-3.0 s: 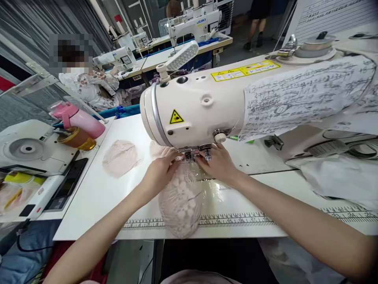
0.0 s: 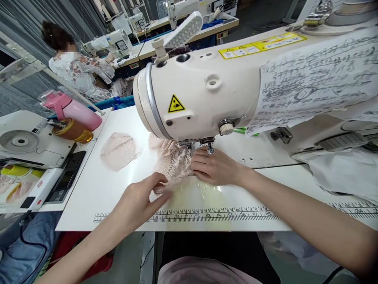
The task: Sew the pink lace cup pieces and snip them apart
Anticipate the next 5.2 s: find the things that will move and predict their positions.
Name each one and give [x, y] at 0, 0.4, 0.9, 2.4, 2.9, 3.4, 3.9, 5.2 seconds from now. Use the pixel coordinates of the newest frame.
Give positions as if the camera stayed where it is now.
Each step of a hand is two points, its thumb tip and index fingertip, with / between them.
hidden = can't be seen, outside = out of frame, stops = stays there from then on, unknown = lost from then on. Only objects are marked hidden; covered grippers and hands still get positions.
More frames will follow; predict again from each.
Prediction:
left hand: [167, 190]/[167, 183] [180, 175]/[183, 174] [180, 172]/[185, 173] [185, 173]/[187, 167] [185, 172]/[190, 163] [183, 171]/[188, 165] [181, 166]/[183, 165] [183, 167]/[187, 153]

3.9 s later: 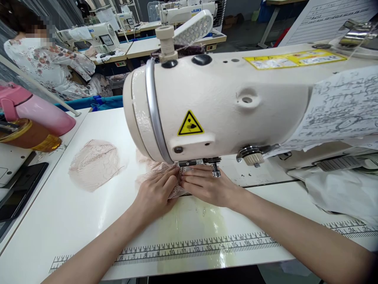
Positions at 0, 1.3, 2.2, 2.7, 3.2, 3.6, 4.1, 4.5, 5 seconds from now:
pink lace cup piece: [165, 177] [173, 177] [175, 177] [174, 175] [172, 173] [176, 177] [176, 183] [174, 185] [174, 186]
left hand: [176, 185]/[179, 184] [178, 185]/[183, 169] [174, 184]/[183, 176] [171, 187]/[182, 174] [161, 180]/[168, 183] [175, 186]/[181, 182] [176, 187]/[185, 176] [173, 186]/[185, 173] [173, 188]/[184, 174]

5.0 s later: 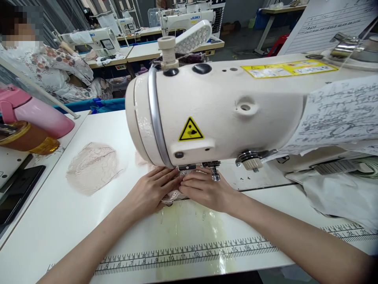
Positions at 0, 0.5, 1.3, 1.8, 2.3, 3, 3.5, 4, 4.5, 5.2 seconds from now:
pink lace cup piece: [174, 189] [176, 188] [179, 184] [180, 183] [176, 183] [175, 181] [175, 178] [176, 175] stops
left hand: [172, 192]/[183, 177] [172, 190]/[184, 175] [176, 189]/[186, 174] [177, 188]/[187, 174] [169, 185]/[184, 173] [169, 183]/[183, 171] [174, 184]/[181, 171] [179, 182]/[182, 170] [177, 185]/[186, 176] [171, 184]/[181, 175]

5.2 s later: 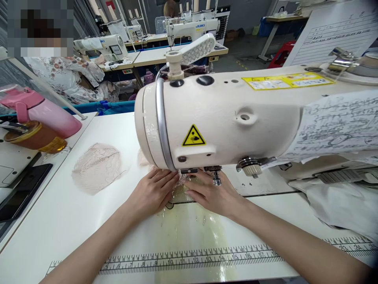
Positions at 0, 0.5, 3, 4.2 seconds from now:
pink lace cup piece: [176, 177] [174, 175] [160, 150] hidden
pink lace cup piece: [97, 168] [97, 168] [97, 168] [166, 211]
left hand: [173, 186]/[182, 178] [176, 186]/[182, 176] [148, 142]/[151, 131] [180, 199]/[191, 180]
right hand: [188, 188]/[184, 179] [190, 187]/[185, 178] [195, 176]/[197, 168] [204, 179]/[196, 183]

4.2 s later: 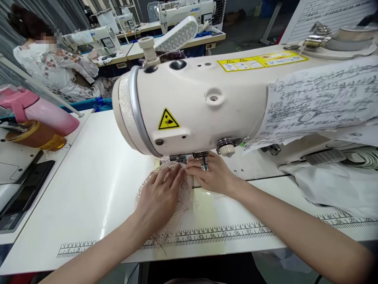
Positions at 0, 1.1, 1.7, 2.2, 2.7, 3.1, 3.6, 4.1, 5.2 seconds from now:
pink lace cup piece: [164, 199] [160, 187] [159, 187] [162, 176] [168, 175] [167, 176] [166, 175] stops
left hand: [174, 186]/[185, 168] [171, 177]/[180, 163] [156, 233]/[162, 206] [154, 196]/[157, 188] [161, 172]/[167, 181] [171, 180]/[182, 168] [165, 179]/[180, 166] [163, 178]/[178, 164] [173, 178]/[178, 164]

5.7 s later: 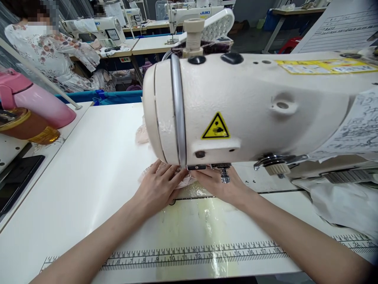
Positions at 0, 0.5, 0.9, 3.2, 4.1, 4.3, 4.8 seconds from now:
left hand: [180, 182]/[187, 170] [177, 184]/[187, 177] [176, 183]/[185, 174] [177, 181]/[182, 180] [174, 190]/[178, 193] [180, 194]/[180, 198] [180, 199]/[190, 174]

